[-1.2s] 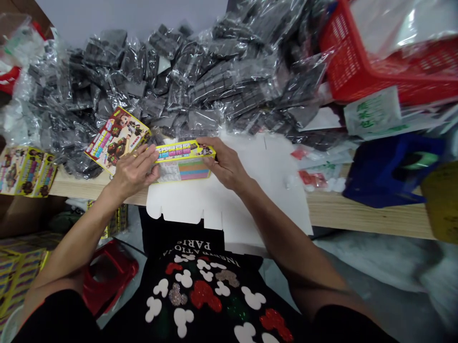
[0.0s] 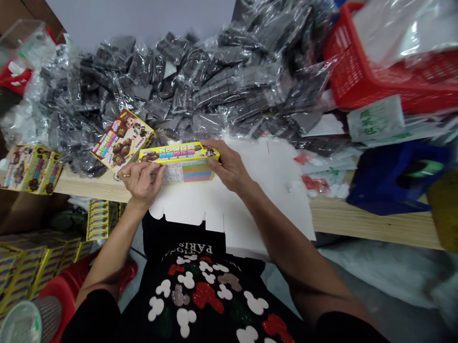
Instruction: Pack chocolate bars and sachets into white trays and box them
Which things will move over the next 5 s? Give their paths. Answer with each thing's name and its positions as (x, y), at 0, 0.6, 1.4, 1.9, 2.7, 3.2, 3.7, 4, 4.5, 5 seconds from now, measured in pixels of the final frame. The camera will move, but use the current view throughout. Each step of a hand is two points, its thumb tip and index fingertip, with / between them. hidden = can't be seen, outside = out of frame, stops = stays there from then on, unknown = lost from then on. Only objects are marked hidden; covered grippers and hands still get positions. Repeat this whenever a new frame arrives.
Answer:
yellow printed chocolate box: (179, 159) (181, 160) (179, 160) (178, 164) (201, 192) (195, 176) (190, 163) (188, 157) (188, 161) (194, 176)
left hand: (160, 167)/(154, 165) (155, 163)/(160, 163) (164, 173)/(157, 149) (162, 176)/(159, 150) (162, 179)/(165, 171) unknown
right hand: (206, 162)/(197, 144) (208, 160)/(197, 146) (206, 164)/(205, 136) (201, 189)/(182, 170) (285, 215)/(273, 194) (328, 181)/(323, 180) (297, 185)/(296, 176) (253, 176)/(244, 166) (234, 147)/(239, 122) (233, 166)/(220, 149)

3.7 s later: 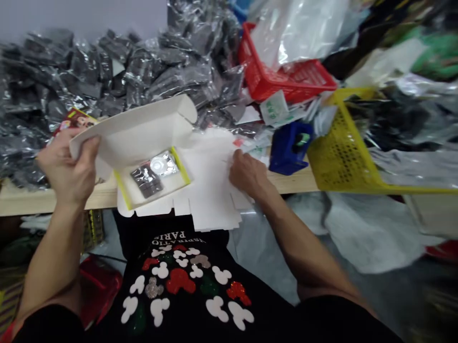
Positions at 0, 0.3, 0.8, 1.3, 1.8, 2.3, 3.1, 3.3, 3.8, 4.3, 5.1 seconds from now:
yellow printed chocolate box: (145, 159) (143, 154) (144, 157) (154, 171) (155, 174) (153, 179) (143, 162) (142, 161) (143, 162) (148, 165) (152, 162)
right hand: (235, 166)/(234, 159) (202, 163)/(195, 156) (182, 140)/(182, 118) (185, 157)/(172, 144) (187, 168)/(172, 152) (183, 183)/(170, 162) (184, 141)/(181, 145) (184, 140)/(172, 141) (185, 153)/(176, 148) (179, 169)/(175, 156) (181, 162)/(163, 152)

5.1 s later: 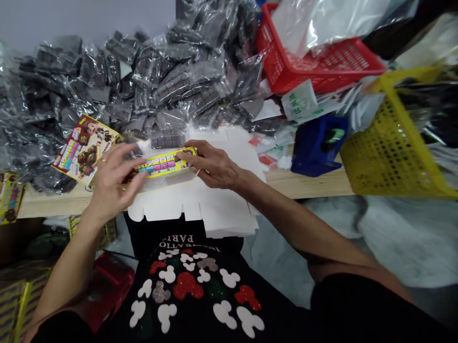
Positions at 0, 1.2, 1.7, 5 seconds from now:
yellow printed chocolate box: (163, 167) (165, 168) (155, 171) outside
left hand: (146, 175)/(149, 164) (160, 174)/(173, 174) (130, 172)/(132, 155) outside
right hand: (194, 166)/(174, 156) (200, 189)/(183, 183) (189, 168)/(171, 149) unknown

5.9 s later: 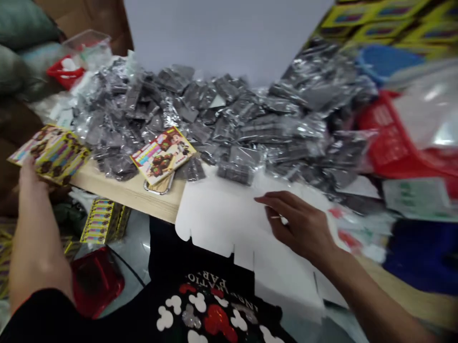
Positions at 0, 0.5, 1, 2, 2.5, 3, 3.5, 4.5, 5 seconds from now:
yellow printed chocolate box: (36, 147) (55, 146) stops
yellow printed chocolate box: (164, 155) (170, 151) (254, 189) (250, 176) (249, 176) (248, 175) (244, 173) (247, 180) (247, 178)
left hand: (41, 147)/(56, 151) (175, 173)/(159, 141) (249, 184)/(235, 180) (255, 187)/(256, 175) (249, 188)/(256, 174) (249, 186)/(256, 172) (246, 183)/(251, 171) (250, 190)/(256, 186) (251, 190)/(257, 187)
right hand: (273, 209)/(253, 203) (274, 207)/(252, 201) (286, 198)/(286, 169) (273, 188)/(270, 162) (275, 188)/(270, 163) (277, 187)/(268, 162) (274, 183)/(265, 160) (275, 190)/(268, 165) (274, 190)/(267, 165)

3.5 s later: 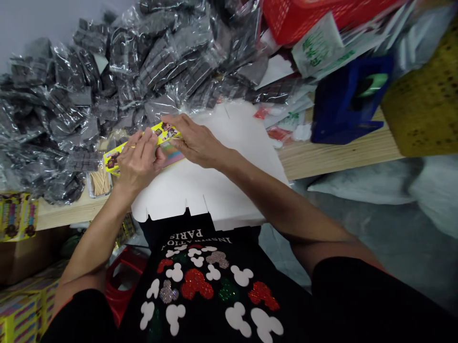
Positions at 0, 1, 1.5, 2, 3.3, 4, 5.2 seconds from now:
yellow printed chocolate box: (143, 147) (144, 155) (142, 153) (142, 154) (149, 155) (150, 153) (145, 159)
left hand: (159, 151)/(158, 136) (161, 157)/(160, 152) (162, 156)/(158, 154) (159, 152)/(155, 156) (142, 167)/(132, 154) (136, 171)/(135, 157) (137, 170)/(136, 170)
right hand: (167, 142)/(157, 121) (171, 148)/(161, 125) (170, 149)/(160, 126) (171, 149)/(160, 126) (174, 152)/(162, 128) stops

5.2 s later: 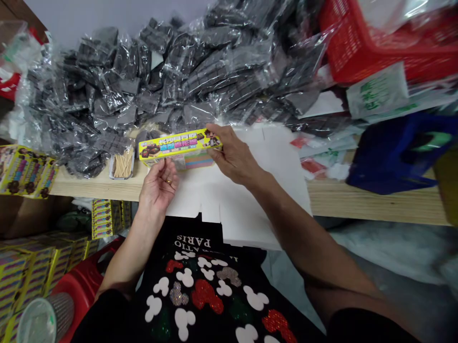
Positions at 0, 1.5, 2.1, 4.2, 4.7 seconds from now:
yellow printed chocolate box: (180, 150) (185, 153) (192, 166) (197, 155) (199, 159)
left hand: (165, 160)/(166, 159) (166, 175)/(154, 146) (173, 186)/(163, 158) (154, 145)/(162, 139) (166, 168)/(167, 149)
right hand: (207, 152)/(202, 127) (221, 154)/(225, 119) (206, 203)/(190, 176) (253, 160)/(252, 135) (237, 157)/(232, 136)

